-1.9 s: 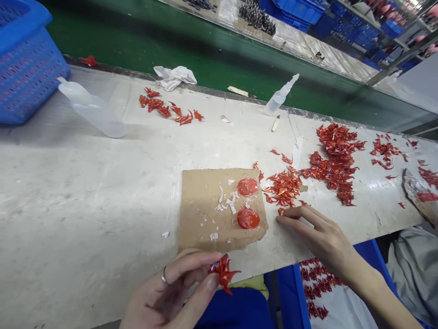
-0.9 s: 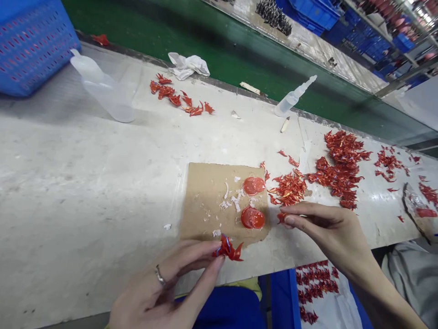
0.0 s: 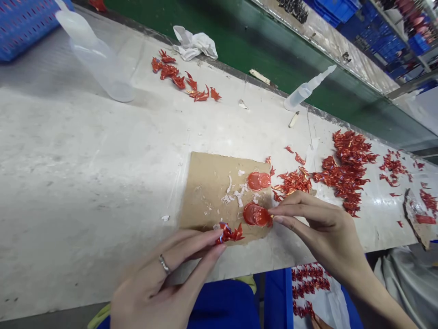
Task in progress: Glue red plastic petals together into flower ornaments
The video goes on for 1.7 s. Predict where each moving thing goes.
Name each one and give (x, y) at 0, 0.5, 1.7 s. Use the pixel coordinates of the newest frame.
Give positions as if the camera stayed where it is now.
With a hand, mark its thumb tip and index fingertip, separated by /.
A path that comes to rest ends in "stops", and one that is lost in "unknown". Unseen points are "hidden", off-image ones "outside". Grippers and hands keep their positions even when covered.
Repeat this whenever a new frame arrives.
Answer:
red plastic flower ornament: (230, 234) (228, 228) (259, 244)
red plastic petal: (269, 218) (276, 217) (267, 250)
left hand: (216, 244)/(220, 238) (214, 239)/(218, 230) (242, 250)/(225, 288)
right hand: (273, 215)/(267, 218) (280, 216)/(275, 214) (268, 248)/(261, 247)

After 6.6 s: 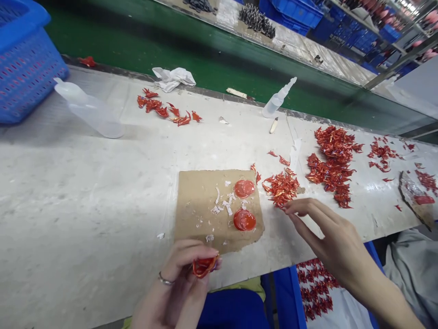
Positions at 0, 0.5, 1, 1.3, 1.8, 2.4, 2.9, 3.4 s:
red plastic flower ornament: hidden hidden (223, 260) (227, 257) (226, 251) (226, 248) (227, 249) (235, 246)
red plastic petal: (284, 208) (278, 214) (271, 221) (266, 226) (257, 223) (257, 223) (271, 225) (288, 243)
right hand: (290, 216)/(284, 218) (275, 222)/(269, 220) (279, 226)/(273, 226) (268, 223)/(265, 221) (260, 218)/(256, 216) (260, 218)/(255, 217) (272, 218)/(270, 217) (291, 235)/(287, 235)

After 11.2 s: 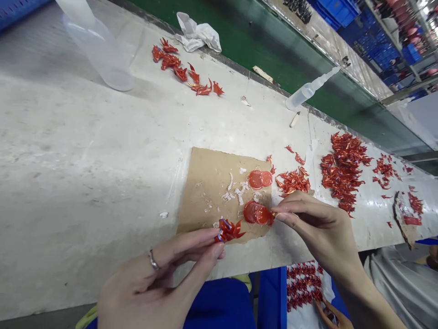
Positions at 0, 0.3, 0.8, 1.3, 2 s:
red plastic flower ornament: (230, 230) (230, 230) (230, 232) (247, 234) (259, 244)
red plastic petal: (271, 217) (270, 217) (272, 218) (323, 238) (271, 254)
left hand: (211, 240)/(211, 231) (212, 240)/(210, 233) (214, 240)/(213, 233) (231, 241)/(231, 243) (237, 250)/(216, 283)
right hand: (274, 210)/(270, 214) (274, 211)/(270, 216) (275, 213)/(271, 216) (324, 222)/(316, 226) (277, 252)/(270, 255)

